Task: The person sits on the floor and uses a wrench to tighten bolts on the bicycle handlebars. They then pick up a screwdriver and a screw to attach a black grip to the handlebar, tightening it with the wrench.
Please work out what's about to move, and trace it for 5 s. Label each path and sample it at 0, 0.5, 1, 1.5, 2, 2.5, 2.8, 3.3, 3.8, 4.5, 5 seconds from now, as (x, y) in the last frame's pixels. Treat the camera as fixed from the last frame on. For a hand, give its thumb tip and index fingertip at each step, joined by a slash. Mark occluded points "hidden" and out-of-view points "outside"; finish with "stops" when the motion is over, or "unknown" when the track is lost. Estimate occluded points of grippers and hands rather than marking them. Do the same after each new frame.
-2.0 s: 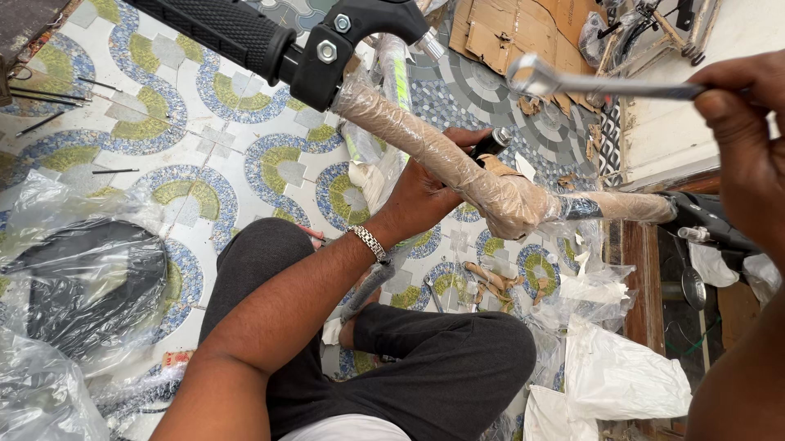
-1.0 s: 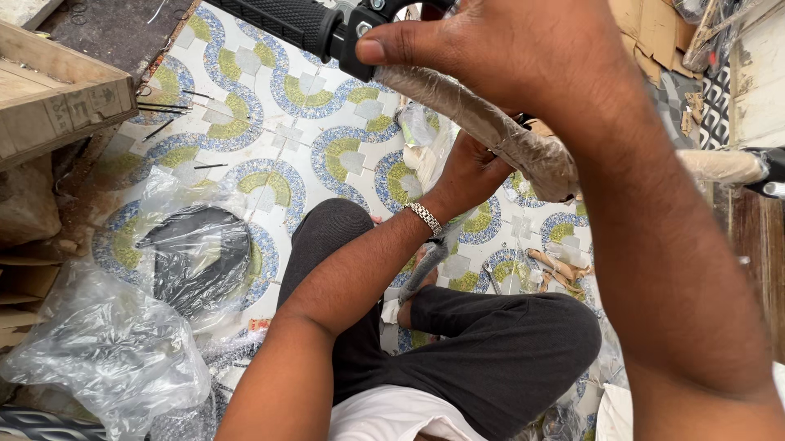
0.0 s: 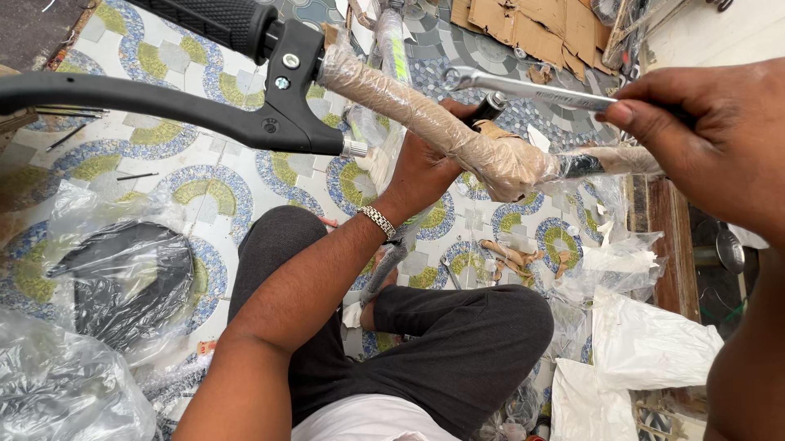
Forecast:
silver ring wrench: (558, 96) (551, 122) (567, 84) (538, 126) (523, 149) (501, 54) (497, 65) (525, 118) (499, 63) (533, 120) (516, 107)
wrapped bicycle frame with handlebar: (493, 159) (495, 158) (496, 158) (482, 162) (474, 163) (464, 172) (465, 175) (458, 182) (462, 182) (459, 184) (498, 207)
left hand: (480, 153)/(477, 117) (482, 155)/(472, 127) (482, 156)/(475, 124) (477, 151)/(475, 90) (476, 156)/(465, 92) (477, 165)/(470, 105) (478, 165)/(472, 106) (479, 175)/(466, 110) (477, 169)/(468, 104) (485, 181)/(469, 113) (497, 165)/(508, 130)
right hand: (618, 113)/(614, 108) (605, 123)/(606, 110) (629, 102)/(628, 95) (710, 248)/(727, 220) (543, 177)/(532, 195) (488, 34)/(502, 44) (478, 36)/(490, 57) (544, 106)/(554, 148) (497, 32)/(505, 43) (568, 86)/(547, 131) unknown

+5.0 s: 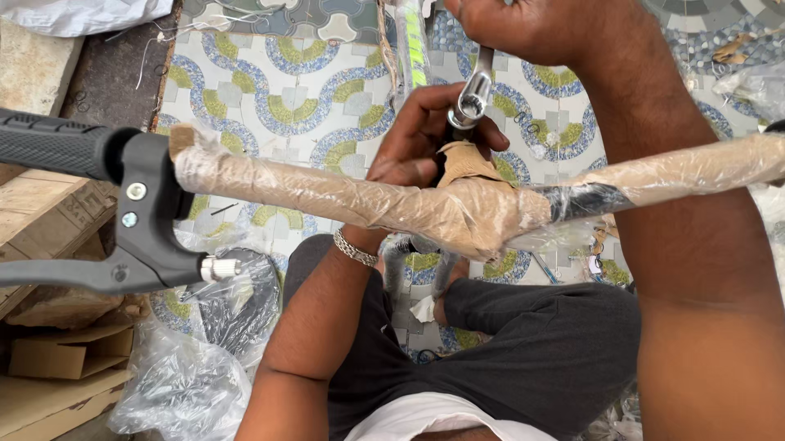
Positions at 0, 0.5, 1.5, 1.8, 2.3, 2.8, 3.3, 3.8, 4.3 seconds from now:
silver ring wrench: (495, 46) (477, 32) (511, 27) (478, 7) (519, 11) (552, 68) (467, 17) (447, 25) (462, 24)
wrapped bicycle frame with handlebar: (466, 211) (457, 189) (461, 189) (467, 177) (474, 188) (465, 182) (470, 190) (461, 182) (466, 188)
left hand: (443, 162)/(468, 96) (463, 53)/(470, 110) (458, 47)/(474, 109) (474, 48)/(478, 110) (485, 62)/(486, 117) (471, 61)/(479, 109) (464, 65)/(484, 114) (473, 60)/(472, 123) (475, 64)/(478, 116)

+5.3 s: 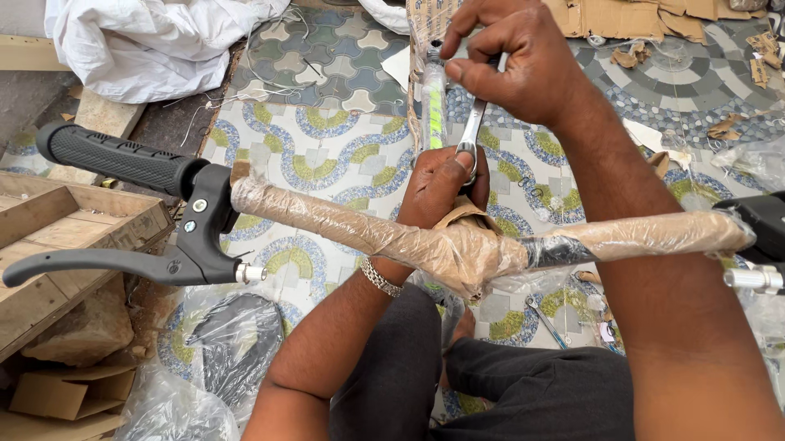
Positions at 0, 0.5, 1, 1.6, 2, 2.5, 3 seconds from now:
silver ring wrench: (478, 108) (489, 108) (555, 144) (512, 113) (509, 125) (516, 173) (506, 166)
wrapped bicycle frame with handlebar: (461, 255) (453, 235) (467, 255) (468, 262) (465, 249) (455, 253) (437, 217)
left hand: (467, 154)/(476, 197) (465, 133)/(468, 182) (483, 157)/(486, 197) (485, 163)/(485, 205) (482, 153)/(485, 192) (476, 167)/(478, 206) (453, 149)/(453, 179)
right hand: (462, 74)/(485, 87) (479, 92)/(498, 88) (531, 159)/(598, 156) (511, 72)/(512, 91) (502, 111)/(525, 112) (514, 188)/(572, 190) (515, 151)/(526, 180)

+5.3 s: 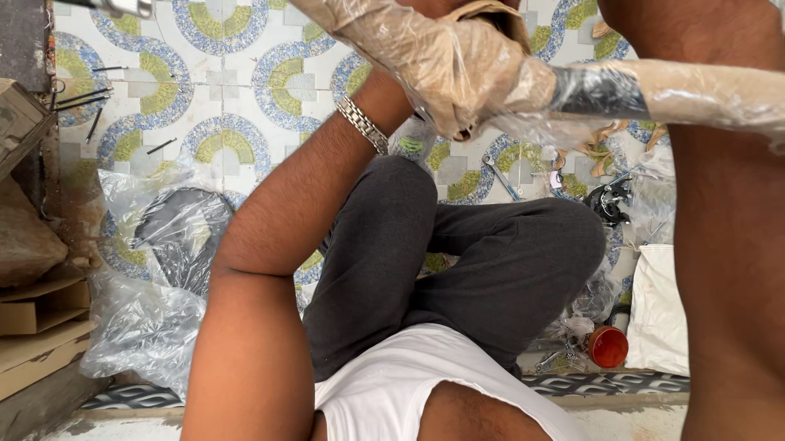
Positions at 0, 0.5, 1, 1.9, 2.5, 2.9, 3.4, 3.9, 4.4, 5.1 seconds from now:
silver ring wrench: hidden hidden (570, 64) hidden hidden hidden (712, 248) stops
wrapped bicycle frame with handlebar: hidden (402, 38) (418, 86) (425, 63) (368, 14) (368, 32) (395, 57) (405, 60) (409, 69) (370, 83)

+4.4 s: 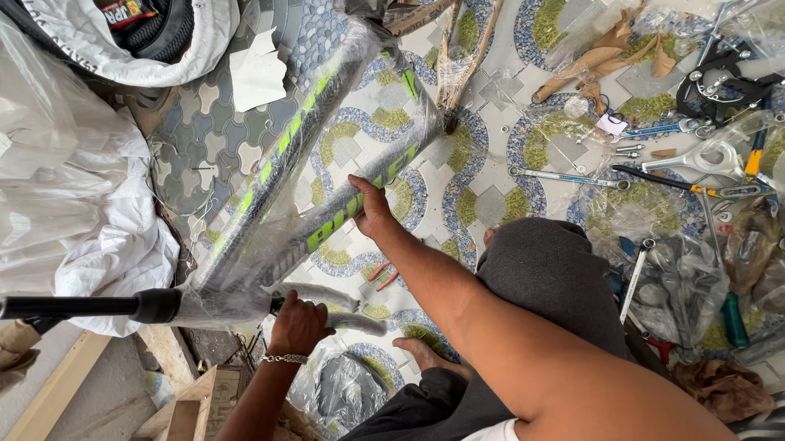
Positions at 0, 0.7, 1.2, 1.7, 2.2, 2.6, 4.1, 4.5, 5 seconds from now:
wrapped bicycle frame with handlebar: (329, 190) (310, 234) (321, 250) (341, 238) (338, 241) (340, 235) (340, 220) (329, 214) (332, 216)
left hand: (332, 335)/(309, 319) (248, 392)/(248, 401) (302, 361)/(294, 347) (333, 242)/(328, 223) (330, 248)/(332, 237) (341, 249)/(335, 238) (320, 236)/(295, 221) (305, 243)/(280, 226) (278, 269)/(270, 272)
right hand: (351, 177)/(355, 172) (393, 111)/(408, 97) (377, 151)/(384, 140) (376, 180)/(385, 167) (375, 186)/(384, 172) (373, 187)/(381, 174) (399, 378)/(374, 346) (631, 183)/(628, 185) (539, 256)/(546, 236)

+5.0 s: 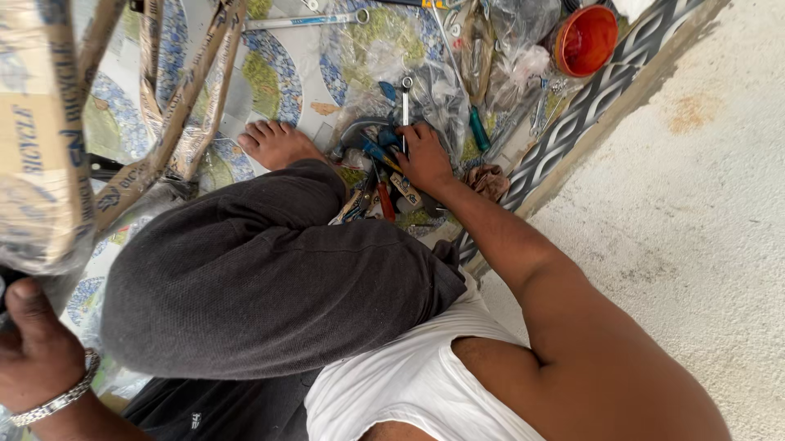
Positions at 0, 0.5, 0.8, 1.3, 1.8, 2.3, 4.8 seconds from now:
wrapped bicycle frame with handlebar: (104, 190) (107, 187) (108, 184) (108, 183) (120, 181) (117, 198) hidden
green-handled screwdriver: (470, 104) (472, 97) (474, 93) (476, 87) (462, 138) (456, 158) hidden
left hand: (42, 304)/(41, 305) (34, 296)/(51, 309) (45, 283)/(56, 299) (67, 264)/(11, 259) (69, 240)/(6, 237) (61, 291)/outside unknown
right hand: (399, 154)/(402, 130) (472, 85)/(497, 62) (476, 89)/(497, 77) (473, 119)/(489, 110) (465, 162)/(474, 166) (506, 53)/(549, 4) (430, 210)/(411, 184)

